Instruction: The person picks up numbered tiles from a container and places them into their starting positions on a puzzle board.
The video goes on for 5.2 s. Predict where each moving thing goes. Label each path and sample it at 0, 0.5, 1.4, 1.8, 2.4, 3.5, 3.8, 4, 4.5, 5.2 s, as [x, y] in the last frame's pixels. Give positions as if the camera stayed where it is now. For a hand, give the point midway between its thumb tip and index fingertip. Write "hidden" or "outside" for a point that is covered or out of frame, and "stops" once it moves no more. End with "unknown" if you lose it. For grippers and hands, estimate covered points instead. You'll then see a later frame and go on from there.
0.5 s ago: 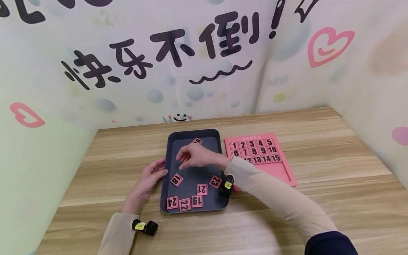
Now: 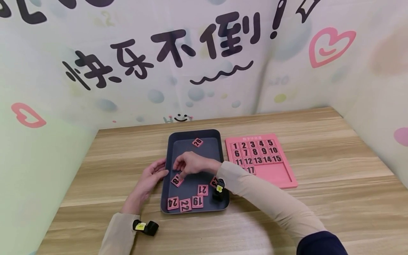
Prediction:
pink number 18 tile: [177, 181] [176, 180] [189, 159] [220, 157] [263, 168] [264, 172] [265, 172] [265, 171] [261, 170] [261, 170]
right hand: [177, 175] [177, 179] [192, 159] [222, 158] [265, 170] [266, 173] stops

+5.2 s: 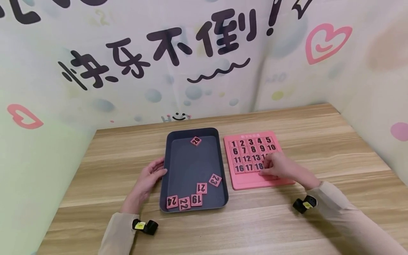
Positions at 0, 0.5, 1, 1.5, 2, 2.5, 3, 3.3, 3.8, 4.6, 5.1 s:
pink number 19 tile: [196, 200] [196, 200] [196, 200] [196, 200] [195, 201] [199, 189] [220, 172] [242, 167] [271, 167] [273, 168] [272, 170]
right hand: [262, 171] [229, 167] [199, 194] [195, 201] [197, 201] [201, 190] [223, 173] [245, 168] [272, 170] stops

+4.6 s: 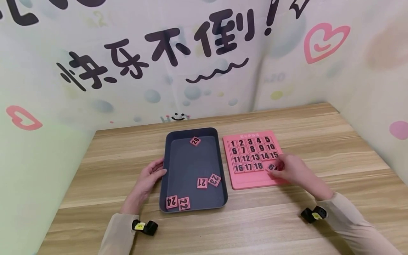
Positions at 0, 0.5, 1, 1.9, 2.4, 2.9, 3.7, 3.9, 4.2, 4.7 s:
right hand: [271, 171] [271, 172] [270, 171] [271, 170] [268, 162] [215, 138] [194, 138] [193, 140] [193, 142] [192, 143]

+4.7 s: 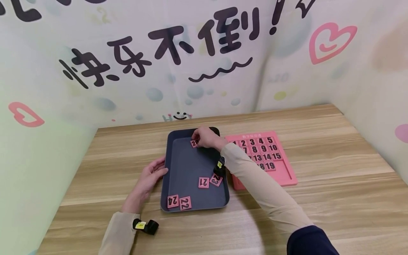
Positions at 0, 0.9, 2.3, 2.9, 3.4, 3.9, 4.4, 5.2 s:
pink number 20 tile: [195, 143] [217, 133] [282, 163] stops
right hand: [193, 143] [216, 135] [280, 164] [280, 165] [279, 164] [231, 158] [201, 179] [200, 178]

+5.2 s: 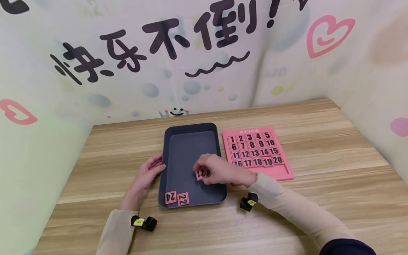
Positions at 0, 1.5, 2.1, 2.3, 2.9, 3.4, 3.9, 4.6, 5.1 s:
pink number 21 tile: [202, 174] [243, 163] [239, 165] [239, 165] [238, 165] [240, 172] stops
right hand: [198, 174] [239, 163] [240, 167] [238, 164] [238, 166] [242, 174] [243, 174] [240, 172] [196, 181]

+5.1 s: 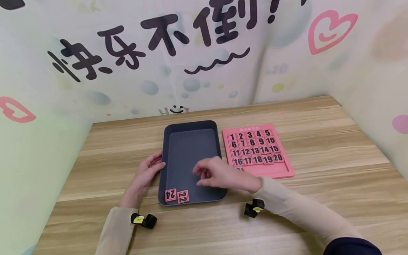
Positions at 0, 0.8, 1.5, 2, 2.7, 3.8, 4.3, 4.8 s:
pink number 22 tile: [183, 196] [183, 197] [193, 182] [232, 164] [243, 169] [241, 166] [244, 167] [252, 169]
right hand: [195, 179] [183, 195] [195, 183] [233, 165] [245, 168] [236, 167] [243, 167] [251, 171]

